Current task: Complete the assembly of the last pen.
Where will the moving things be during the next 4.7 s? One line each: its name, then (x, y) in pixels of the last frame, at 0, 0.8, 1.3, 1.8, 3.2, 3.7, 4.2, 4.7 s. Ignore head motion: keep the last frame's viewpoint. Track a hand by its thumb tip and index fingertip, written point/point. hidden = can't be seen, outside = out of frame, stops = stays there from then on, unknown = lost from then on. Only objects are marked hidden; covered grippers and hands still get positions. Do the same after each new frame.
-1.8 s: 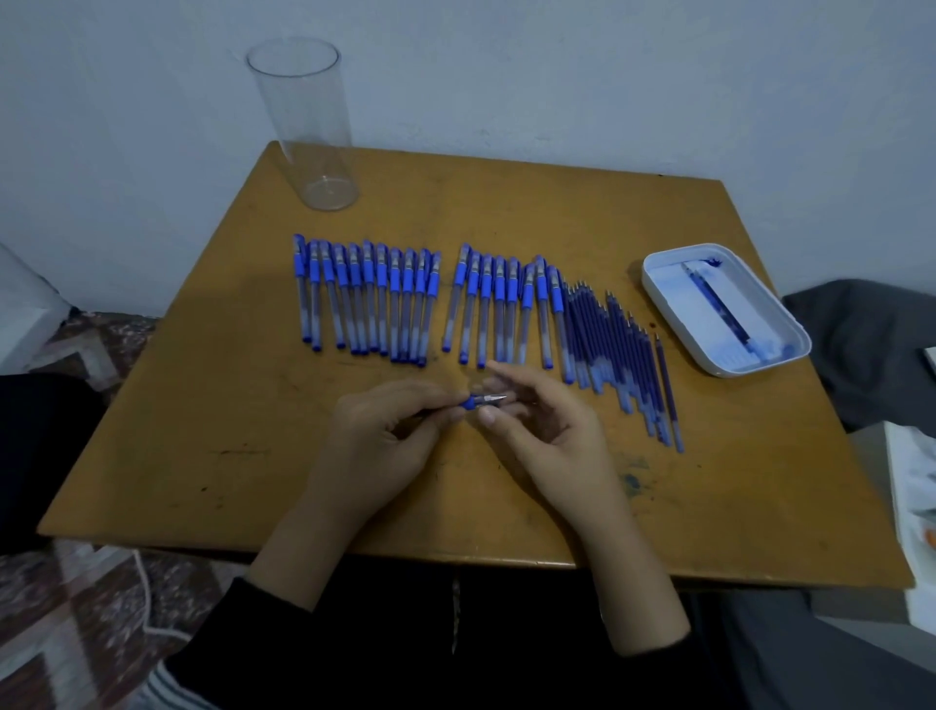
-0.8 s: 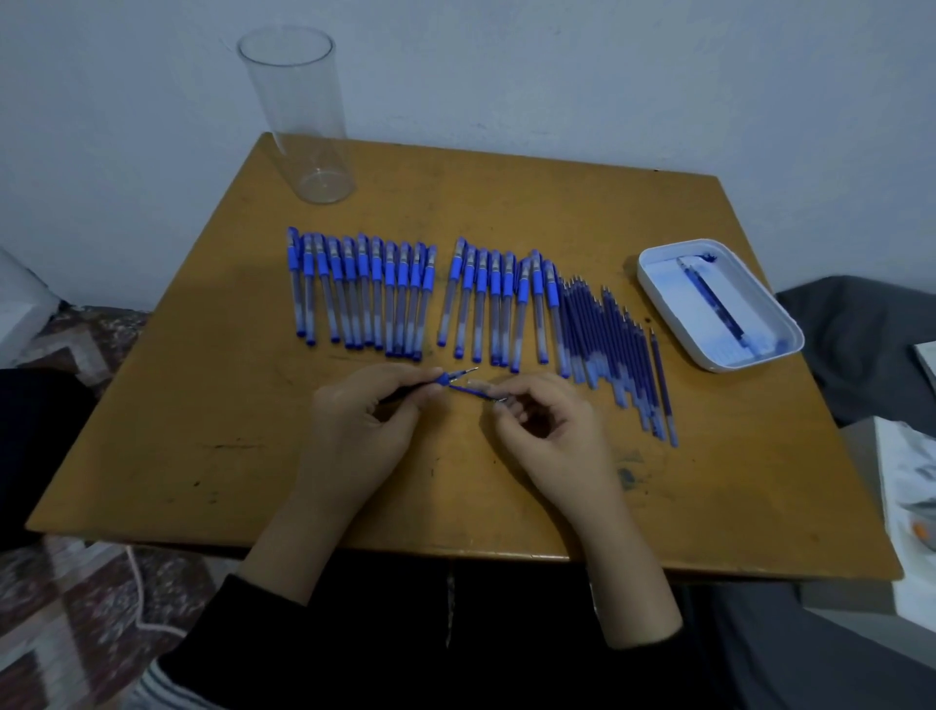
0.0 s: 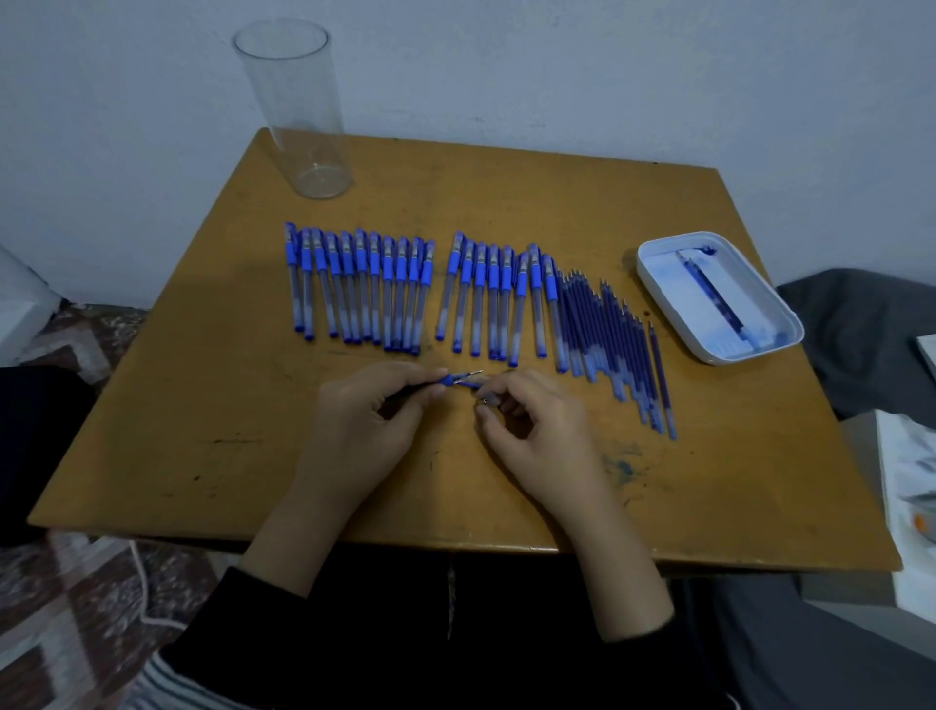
blue gel pen with clear barrel: (412, 389) (428, 399) (415, 383) (418, 384) (493, 327) (606, 351) (616, 354) (614, 356)
blue ink refill: (469, 375) (475, 369) (479, 364) (572, 350) (618, 309) (766, 288) (753, 297) (682, 277)
left hand: (435, 392)/(436, 367) (445, 400)/(449, 377) (432, 384)/(434, 363) (437, 388)/(439, 363) (509, 325)/(513, 300) (620, 351)/(622, 318) (629, 354)/(634, 324) (625, 354)/(634, 325)
right hand: (482, 410)/(478, 398) (481, 389)/(477, 369) (507, 365)/(504, 346) (603, 327)/(609, 300) (603, 317)/(591, 297) (751, 309)/(731, 294) (747, 305)/(724, 297) (728, 312)/(704, 302)

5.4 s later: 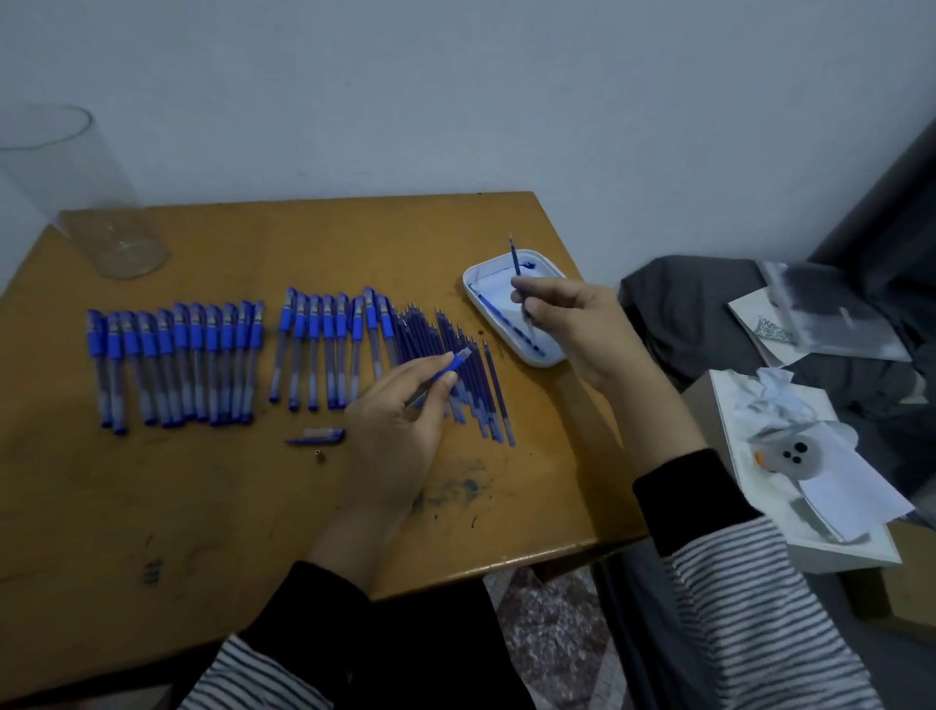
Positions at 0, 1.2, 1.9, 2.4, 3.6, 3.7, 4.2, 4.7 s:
blue gel pen with clear barrel: (436, 381) (434, 380) (429, 378) (425, 379) (210, 431) (202, 437) (158, 459) (164, 462)
silver metal pen tip: (320, 457) (320, 457) (320, 457) (320, 457) (320, 457) (320, 457) (266, 479) (277, 462)
dark blue ink refill: (518, 274) (504, 306) (491, 314) (461, 337) (250, 385) (240, 388) (203, 410) (205, 414)
left hand: (445, 377)/(440, 349) (441, 377)/(439, 348) (437, 376)/(431, 348) (438, 375)/(431, 344) (231, 426)/(222, 398) (226, 430)/(214, 402) (181, 449)/(175, 422) (187, 455)/(178, 425)
right hand: (531, 309)/(517, 284) (497, 320)/(496, 304) (470, 339)/(481, 307) (476, 337)/(476, 319) (323, 447)/(304, 430) (296, 473)/(283, 448) (254, 493)/(241, 470) (262, 470)/(249, 461)

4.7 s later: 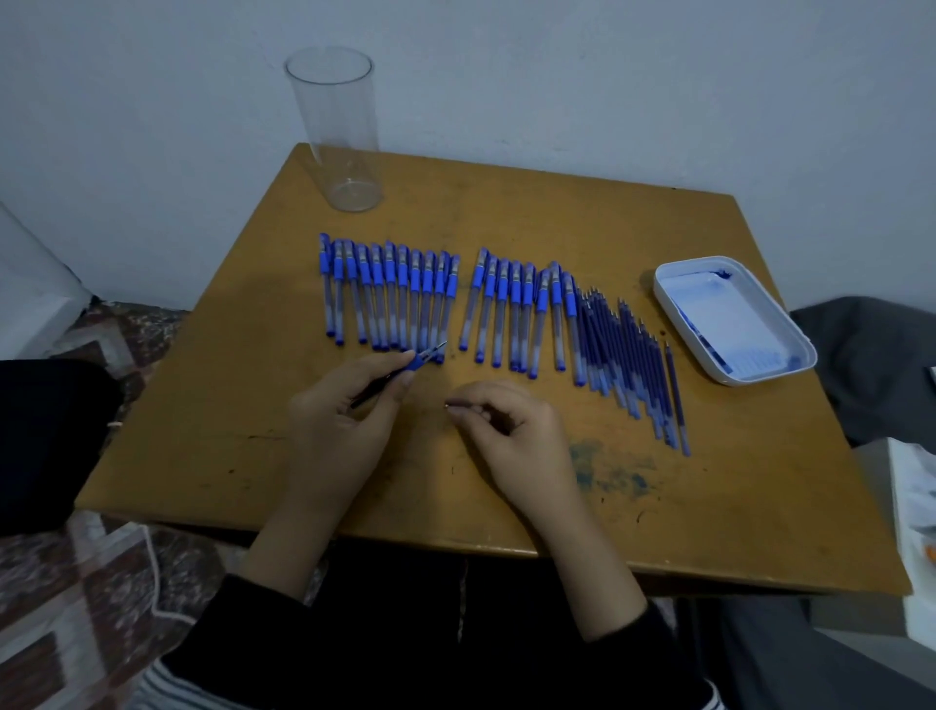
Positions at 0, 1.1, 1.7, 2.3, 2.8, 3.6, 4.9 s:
blue gel pen with clear barrel: (388, 379) (417, 402) (423, 409) (423, 408) (425, 406) (412, 394) (421, 401)
silver metal pen tip: (452, 405) (470, 388) (470, 396) (469, 395) (472, 394) (454, 378) (463, 388)
left hand: (406, 378)/(402, 351) (428, 404)/(437, 379) (433, 409)/(445, 387) (432, 408)/(441, 384) (431, 407)/(440, 386) (417, 397)/(425, 380) (424, 402)/(437, 382)
right hand: (455, 409)/(447, 398) (474, 394)/(467, 374) (477, 388)/(469, 375) (476, 394)/(465, 382) (472, 396)/(461, 386) (512, 390)/(517, 360) (512, 380)/(500, 355)

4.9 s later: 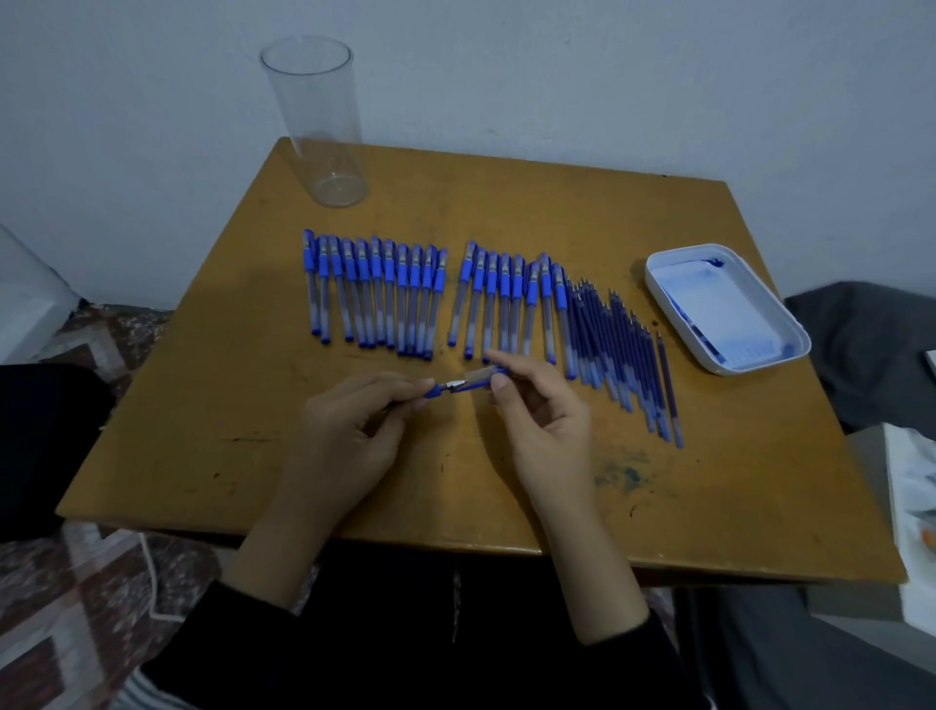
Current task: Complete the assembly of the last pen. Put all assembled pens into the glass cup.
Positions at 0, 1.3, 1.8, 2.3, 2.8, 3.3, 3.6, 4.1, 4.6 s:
blue gel pen with clear barrel: (408, 400) (404, 399) (398, 381) (290, 259) (286, 277) stops
clear pen cap with blue clip: (480, 378) (456, 384) (454, 362) (319, 213) (290, 228) (290, 239) stops
clear glass cup: (320, 123) (320, 123) (320, 123) (320, 123) (320, 123) (320, 123) (320, 123) (321, 121) (361, 121)
left hand: (412, 400)/(424, 379) (418, 398)/(423, 378) (415, 380)/(420, 354) (274, 264)/(261, 242) (281, 259)/(267, 233) (284, 262)/(273, 233) (304, 252)/(290, 219) (315, 252)/(300, 219) (335, 251)/(317, 215)
right hand: (500, 375)/(488, 351) (471, 392)/(472, 383) (467, 369)/(471, 360) (328, 211)/(331, 207) (289, 219)/(292, 220) (295, 219)/(289, 209) (339, 155)/(355, 120) (297, 128)/(347, 50) (344, 123)/(398, 45)

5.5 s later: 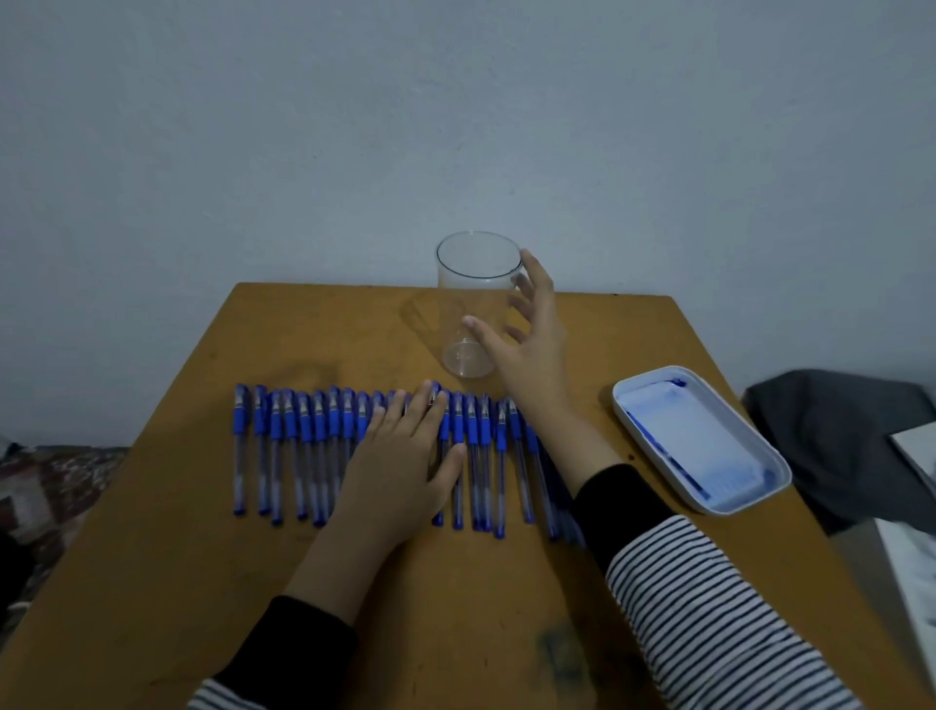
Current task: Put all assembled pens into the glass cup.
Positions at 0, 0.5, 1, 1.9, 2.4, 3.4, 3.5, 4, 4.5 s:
blue gel pen with clear barrel: (238, 449) (238, 449) (238, 449) (232, 449) (230, 449) (443, 151) (472, 192) (464, 303) (481, 309)
clear pen cap with blue clip: (240, 397) (240, 397) (240, 397) (244, 398) (236, 400) (415, 90) (452, 146) hidden hidden
blue capped gel pen: (534, 470) (534, 470) (534, 470) (535, 467) (532, 464) (585, 224) (588, 202) (500, 270) (468, 293)
left hand: (465, 443)/(440, 385) (462, 445)/(441, 388) (323, 422)/(311, 375) (265, 463)/(253, 378) (257, 461)/(247, 375) (436, 118)/(405, 43) (464, 163)/(455, 119) (464, 273)/(473, 257) (292, 354)/(302, 335)
right hand: (466, 317)/(527, 250) (470, 322)/(535, 255) (525, 417)/(524, 378) (525, 440)/(509, 396) (527, 432)/(514, 392) (633, 199)/(668, 162) (637, 182)/(675, 151) (505, 238)/(499, 218) (552, 320)/(548, 302)

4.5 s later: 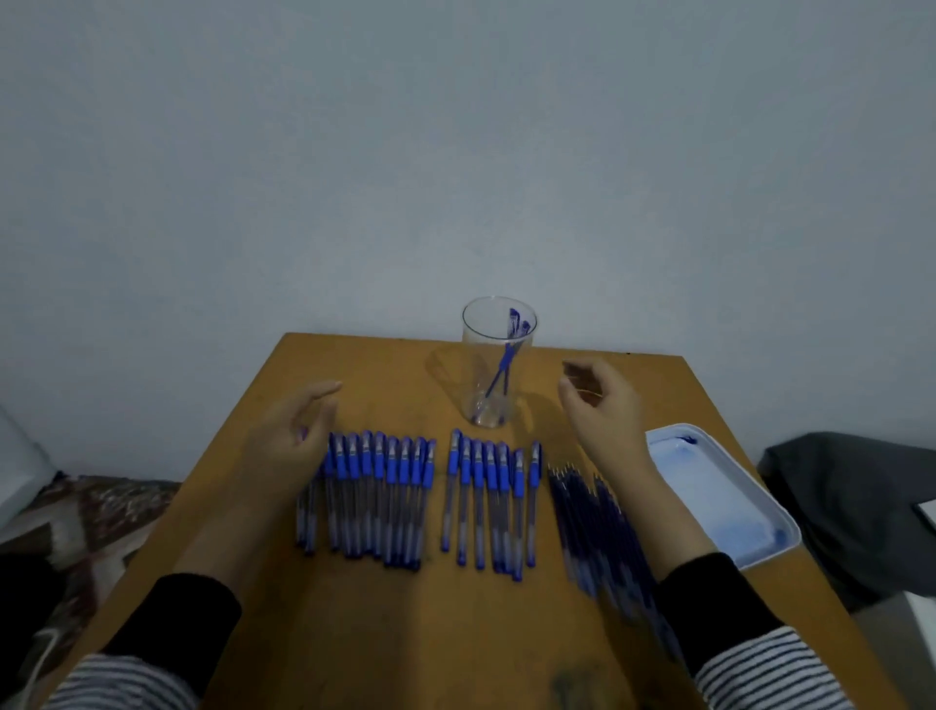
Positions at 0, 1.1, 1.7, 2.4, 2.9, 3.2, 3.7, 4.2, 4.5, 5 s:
blue capped gel pen: (300, 512) (304, 488) (311, 428) (496, 335) (494, 369) stops
blue capped gel pen: (532, 504) (533, 502) (539, 458) (588, 292) (507, 356) (507, 367) stops
blue capped gel pen: (312, 515) (312, 515) (312, 515) (312, 515) (312, 515) (312, 515) (312, 515) (313, 491) (311, 490) (317, 459)
blue capped gel pen: (518, 515) (518, 515) (518, 515) (518, 515) (518, 515) (518, 515) (518, 515) (516, 515) (516, 512) (523, 479)
left hand: (335, 400)/(344, 383) (318, 500)/(310, 420) (315, 414)/(313, 364) (500, 294)/(507, 276) (463, 343)/(468, 308) (356, 397)/(364, 373) (325, 479)/(312, 421) (332, 500)/(319, 424) (338, 498)/(313, 415) (337, 441)/(336, 379)
right hand: (566, 377)/(562, 361) (525, 477)/(517, 438) (537, 435)/(538, 389) (633, 266)/(661, 241) (521, 300)/(517, 283) (553, 352)/(558, 329) (503, 479)/(508, 431) (502, 491)/(500, 443) (505, 486)/(499, 439) (519, 459)/(521, 405)

